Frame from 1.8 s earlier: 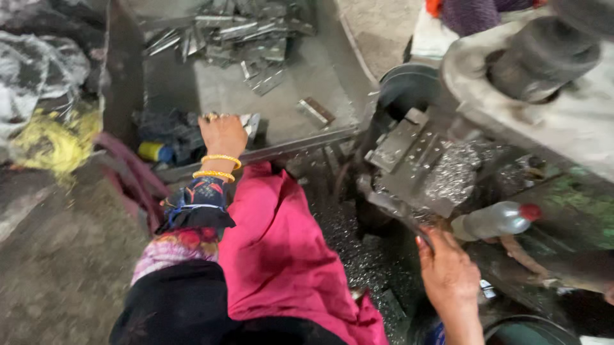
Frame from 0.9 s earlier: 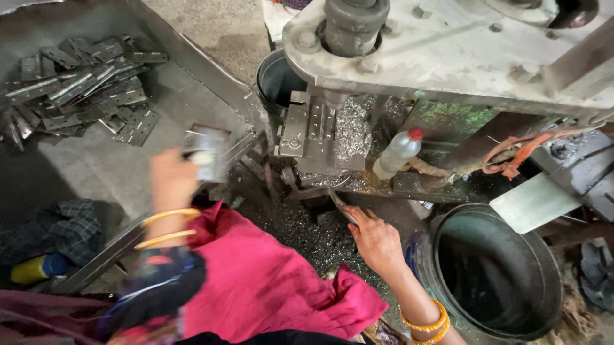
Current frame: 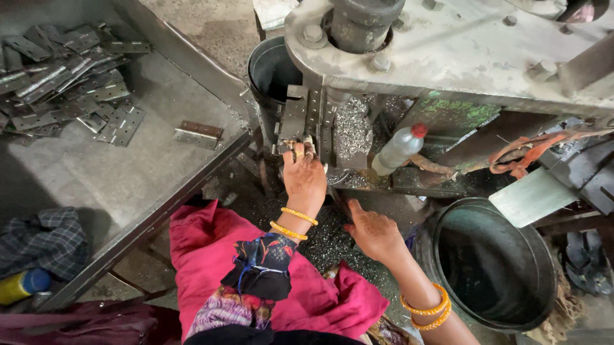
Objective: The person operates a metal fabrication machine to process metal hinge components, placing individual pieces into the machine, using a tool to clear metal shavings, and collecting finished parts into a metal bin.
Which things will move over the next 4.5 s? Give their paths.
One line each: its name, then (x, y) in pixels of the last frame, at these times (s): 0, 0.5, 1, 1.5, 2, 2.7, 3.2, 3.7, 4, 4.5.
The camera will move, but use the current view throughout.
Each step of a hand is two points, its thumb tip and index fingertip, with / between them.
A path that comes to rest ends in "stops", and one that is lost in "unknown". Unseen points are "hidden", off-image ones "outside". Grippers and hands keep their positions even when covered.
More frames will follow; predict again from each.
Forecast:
bent metal lever handle: (335, 194) (335, 195) (330, 199) (328, 205) (329, 204) (342, 203) (332, 195) (333, 204) (334, 200) (330, 201)
steel hinge: (313, 142) (315, 137) (317, 124) (316, 115) (316, 110) (318, 134) (316, 136) (315, 140) (315, 137) (314, 127)
left hand: (320, 166)/(312, 160) (318, 162)/(311, 152) (318, 152)/(312, 146) (315, 147)/(311, 135) (316, 136)/(313, 121) (333, 158)/(329, 157) (317, 155)/(314, 138) (322, 161)/(313, 147) (320, 159)/(315, 143) (315, 139)/(311, 128)
right hand: (351, 230)/(357, 204) (353, 230)/(363, 211) (346, 241)/(357, 229) (344, 251)/(352, 237) (343, 246)/(355, 237) (346, 229)/(358, 206) (347, 233)/(360, 211) (347, 245)/(359, 231) (351, 236)/(362, 227) (349, 241)/(358, 226)

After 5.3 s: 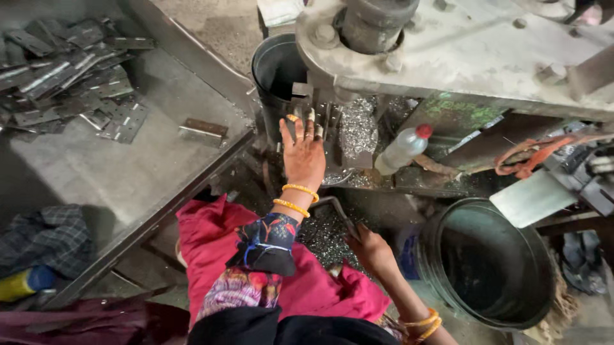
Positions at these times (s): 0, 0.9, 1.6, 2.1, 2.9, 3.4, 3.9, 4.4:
steel hinge: (202, 131) (202, 131) (197, 141) (205, 145) (187, 155) (161, 174) (259, 156) (324, 150)
left hand: (320, 146)/(317, 141) (320, 136)/(314, 120) (204, 151)/(194, 134) (219, 149)/(202, 124) (189, 147)/(184, 145) (177, 182)/(149, 154) (240, 160)/(245, 143) (329, 173)/(322, 169)
right hand: (349, 236)/(357, 230) (344, 243)/(352, 242) (357, 223)/(369, 213) (355, 219)/(367, 210) (355, 228)/(368, 215) (354, 225)/(367, 211) (351, 221)/(367, 208) (344, 229)/(366, 207)

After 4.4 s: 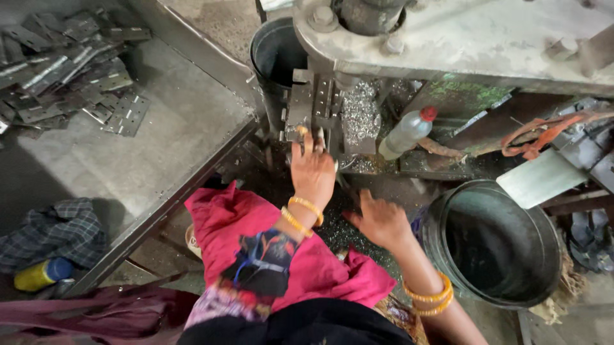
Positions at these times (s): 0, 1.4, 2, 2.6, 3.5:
steel hinge: (321, 137) (316, 108) (316, 103) (322, 153) (317, 121)
left hand: (328, 160)/(321, 156) (321, 135)/(317, 122) (319, 122)/(316, 113) (318, 175)/(314, 151) (322, 139)/(317, 133)
right hand: (347, 215)/(368, 192) (353, 228)/(363, 225) (362, 221)/(369, 209) (347, 212)/(364, 201) (357, 225)/(367, 212)

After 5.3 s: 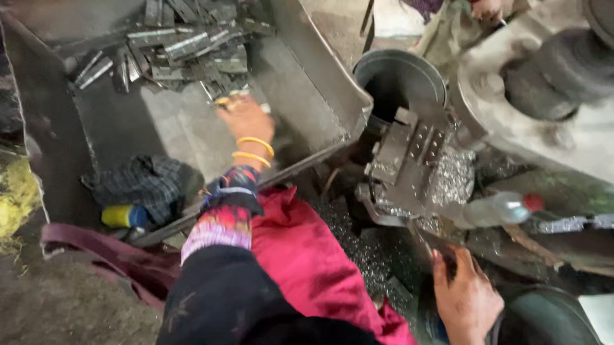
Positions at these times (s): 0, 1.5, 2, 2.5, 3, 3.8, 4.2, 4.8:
bent metal lever handle: (411, 225) (409, 222) (396, 218) (406, 219) (405, 216) (402, 216) stops
steel hinge: (233, 99) (421, 173) (416, 146) (419, 184) (419, 179) (420, 161) (416, 158) (423, 152)
left hand: (266, 112)/(251, 97) (404, 199)/(407, 179) (406, 176)/(397, 155) (404, 194)/(413, 183) (404, 193)/(398, 185) (404, 178)/(401, 163) (398, 184)/(394, 175) (407, 168)/(402, 157)
right hand: (437, 255)/(453, 249) (414, 247)/(432, 241) (402, 259)/(420, 246) (408, 248)/(430, 246) (408, 254)/(430, 242) (411, 254)/(429, 250) (404, 263)/(419, 257) (405, 259)/(419, 253)

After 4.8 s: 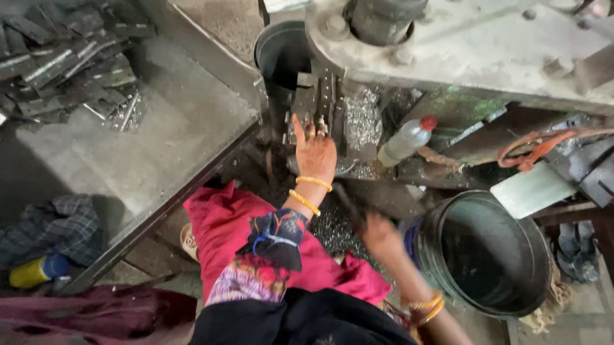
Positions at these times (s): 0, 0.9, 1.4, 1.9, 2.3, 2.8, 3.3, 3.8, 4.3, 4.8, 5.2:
steel hinge: (325, 123) (323, 105) hidden hidden hidden hidden hidden hidden hidden hidden hidden
steel hinge: hidden hidden hidden hidden hidden hidden (152, 171) (235, 135) (262, 76) (280, 100) (330, 146)
bunch of steel hinges: (62, 65) (62, 65) (62, 65) (61, 82) (69, 100) (86, 114) (102, 112) stops
left hand: (325, 141)/(319, 133) (330, 127)/(324, 117) (194, 134)/(186, 120) (133, 96)/(118, 86) (168, 141)/(155, 128) (142, 136)/(120, 126) (152, 179)/(150, 166) (235, 146)/(229, 129) (257, 112)/(263, 84) (274, 130)/(283, 107) (342, 181)/(332, 156)
right hand: (357, 224)/(367, 214) (352, 236)/(362, 233) (379, 211)/(387, 201) unknown

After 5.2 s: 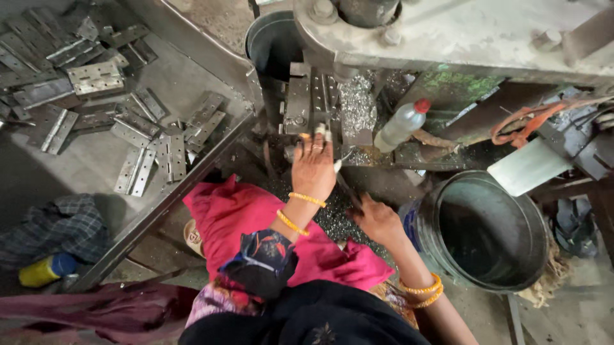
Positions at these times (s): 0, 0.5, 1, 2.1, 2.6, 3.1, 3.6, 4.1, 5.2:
steel hinge: (323, 129) (324, 113) (325, 106) (324, 99) (323, 132) (323, 114) (321, 122) (323, 113) (319, 97)
left hand: (336, 163)/(326, 140) (331, 145)/(323, 136) (332, 141)/(323, 127) (324, 122)/(323, 110) (327, 155)/(318, 133) (333, 136)/(329, 132) (323, 141)/(317, 131) (328, 135)/(321, 122) (321, 125)/(318, 112)
right hand: (351, 213)/(366, 191) (357, 214)/(372, 199) (359, 220)/(365, 210) (362, 215)/(372, 211) (359, 195)/(370, 186) (352, 214)/(367, 199) (351, 209)/(369, 191) (355, 226)/(366, 222) (360, 218)/(370, 208)

